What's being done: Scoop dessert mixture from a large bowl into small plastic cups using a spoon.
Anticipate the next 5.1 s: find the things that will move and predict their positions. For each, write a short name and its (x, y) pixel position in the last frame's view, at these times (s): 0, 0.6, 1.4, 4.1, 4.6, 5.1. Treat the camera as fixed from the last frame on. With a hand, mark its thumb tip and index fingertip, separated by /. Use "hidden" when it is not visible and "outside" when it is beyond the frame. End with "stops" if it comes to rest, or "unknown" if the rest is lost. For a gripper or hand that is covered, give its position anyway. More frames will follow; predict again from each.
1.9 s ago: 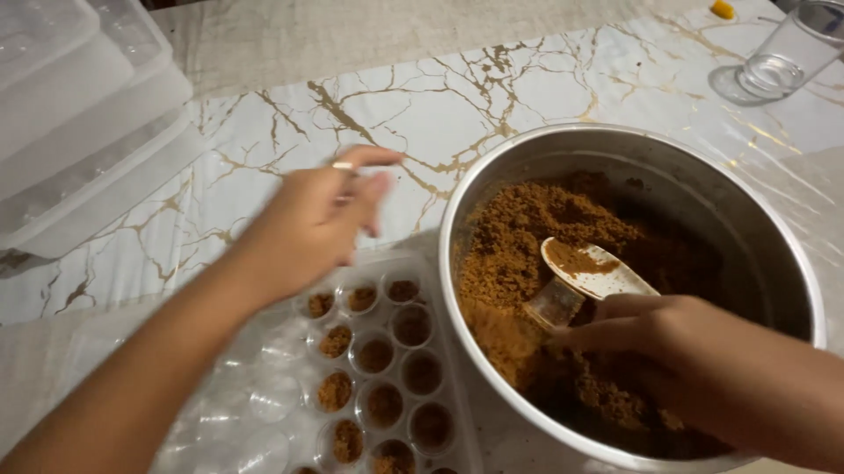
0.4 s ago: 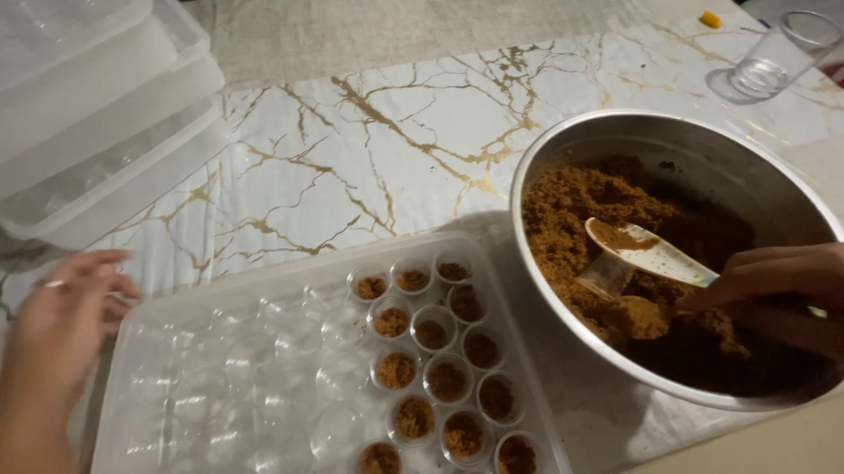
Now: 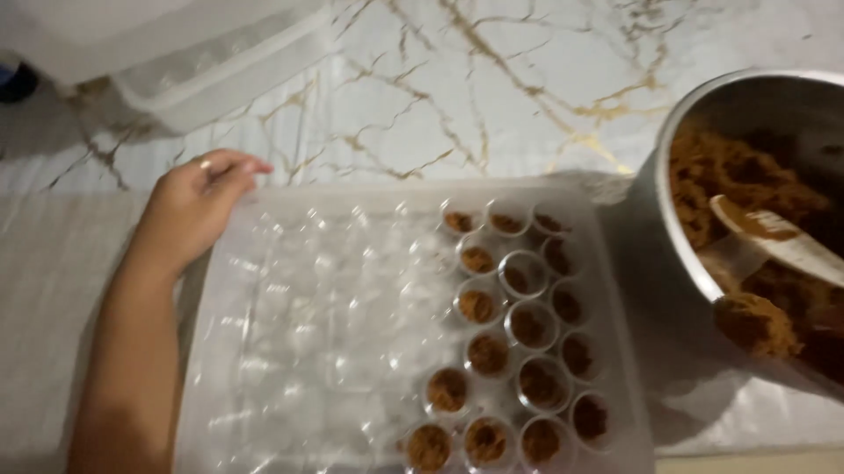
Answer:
small metal spoon: hidden (540, 333) (468, 324) hidden hidden hidden
left hand: (249, 171)/(263, 172) (258, 167)/(255, 153) (265, 167)/(260, 154) (428, 304)/(392, 306) (409, 298)/(426, 293) (434, 305)/(415, 298)

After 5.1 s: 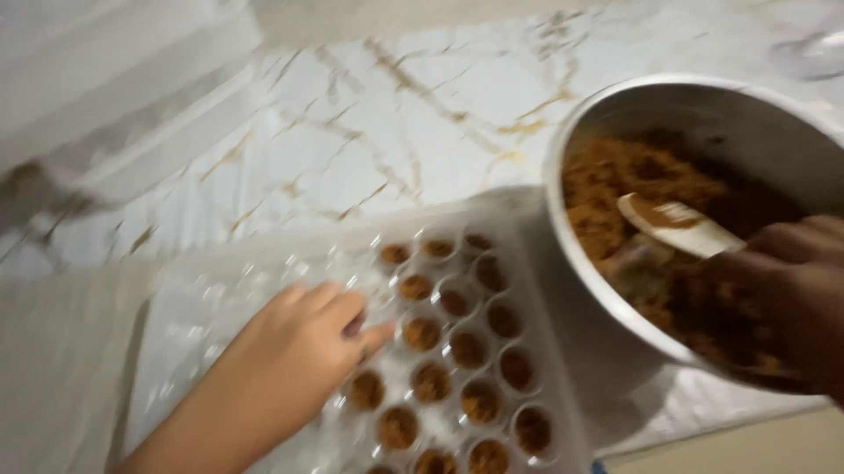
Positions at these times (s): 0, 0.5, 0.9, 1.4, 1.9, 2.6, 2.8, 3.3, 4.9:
small metal spoon: hidden (702, 331) (692, 303) (673, 251) (627, 252) (629, 230) (539, 248) (415, 302) hidden
left hand: (376, 351)/(357, 345) (118, 211)/(126, 198) (74, 242)/(71, 225) (112, 231)/(114, 220) (127, 236)/(129, 225) (182, 250)/(201, 261) (188, 263)/(198, 260) (189, 262)/(202, 262) (154, 248)/(170, 246)
right hand: (783, 335)/(745, 283) (755, 360)/(710, 331) (776, 314)/(736, 301) (738, 262)/(707, 254) (666, 265)/(643, 247) (688, 231)/(668, 225) (602, 230)/(579, 225) (455, 284)/(426, 277) unknown

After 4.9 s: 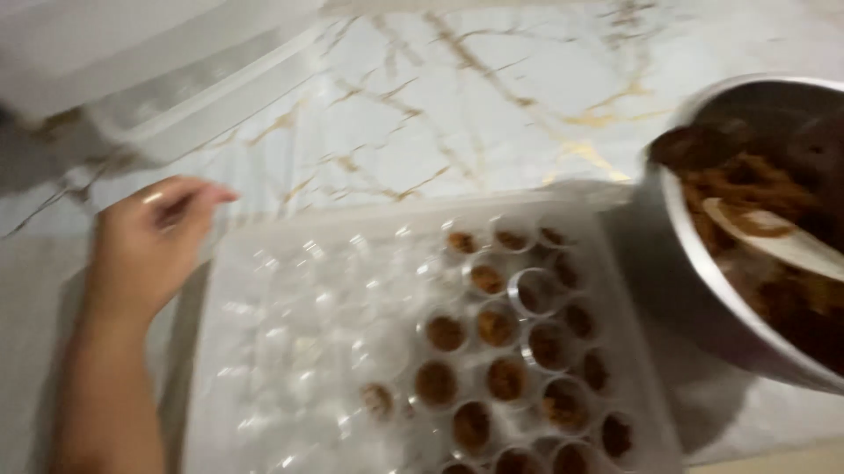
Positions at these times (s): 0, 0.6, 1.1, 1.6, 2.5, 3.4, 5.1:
small metal spoon: hidden hidden (716, 248) (729, 296) (727, 240) (640, 243) hidden
left hand: (211, 194)/(225, 193) (179, 188)/(179, 183) (184, 192)/(184, 182) (187, 191)/(191, 184) (194, 195)/(199, 187) (191, 181)/(197, 174) (191, 177)/(200, 166)

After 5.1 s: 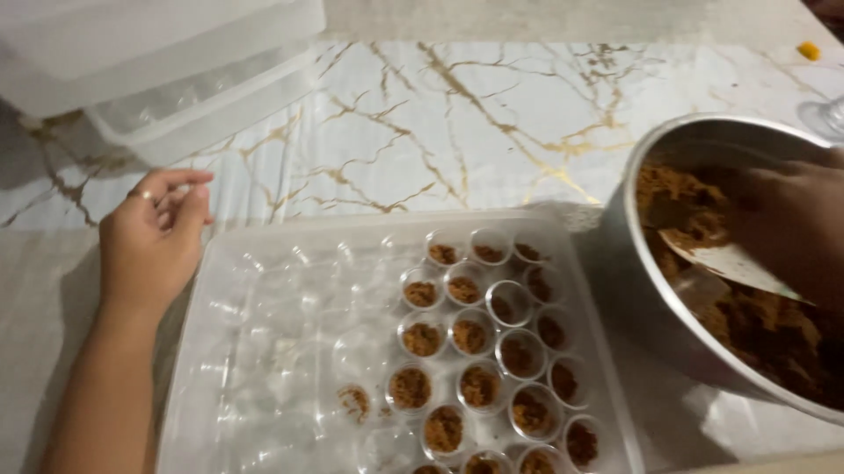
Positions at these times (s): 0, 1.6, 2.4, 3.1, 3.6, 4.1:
small metal spoon: hidden (594, 200) (401, 216) (561, 234) (666, 245) (691, 244)
left hand: (200, 189)/(208, 179) (179, 170)/(179, 160) (180, 170)/(177, 150) (186, 180)/(177, 154) (164, 190)/(154, 172) (170, 194)/(161, 171)
right hand: (695, 200)/(703, 176) (630, 191)/(631, 188) (434, 245)/(433, 224) unknown

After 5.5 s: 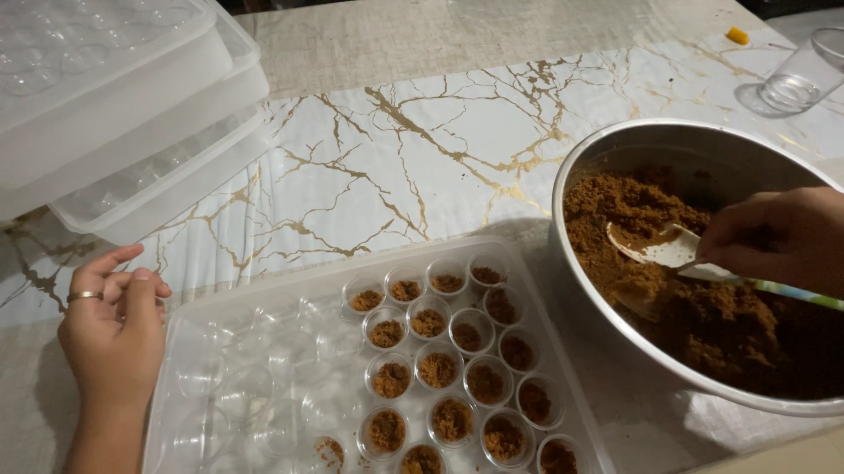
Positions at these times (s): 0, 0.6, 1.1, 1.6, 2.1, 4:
small metal spoon: (670, 274) (677, 316) (668, 300) (654, 261) (404, 280) hidden
right hand: (714, 263)/(709, 257) (714, 305)/(699, 293) (721, 264)/(717, 261) (644, 236)/(639, 230) (433, 264)/(426, 245) unknown

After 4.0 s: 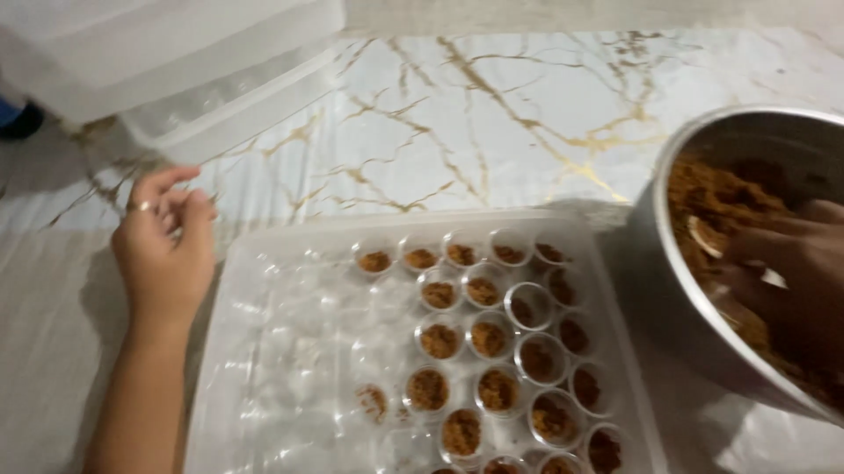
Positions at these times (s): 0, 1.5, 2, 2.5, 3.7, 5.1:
small metal spoon: hidden hidden hidden (779, 234) (733, 301) (412, 274)
left hand: (197, 194)/(190, 175) (212, 196)/(210, 178) (218, 184)/(213, 168) (205, 204)/(198, 187) (201, 211)/(197, 201) (202, 198)/(198, 179)

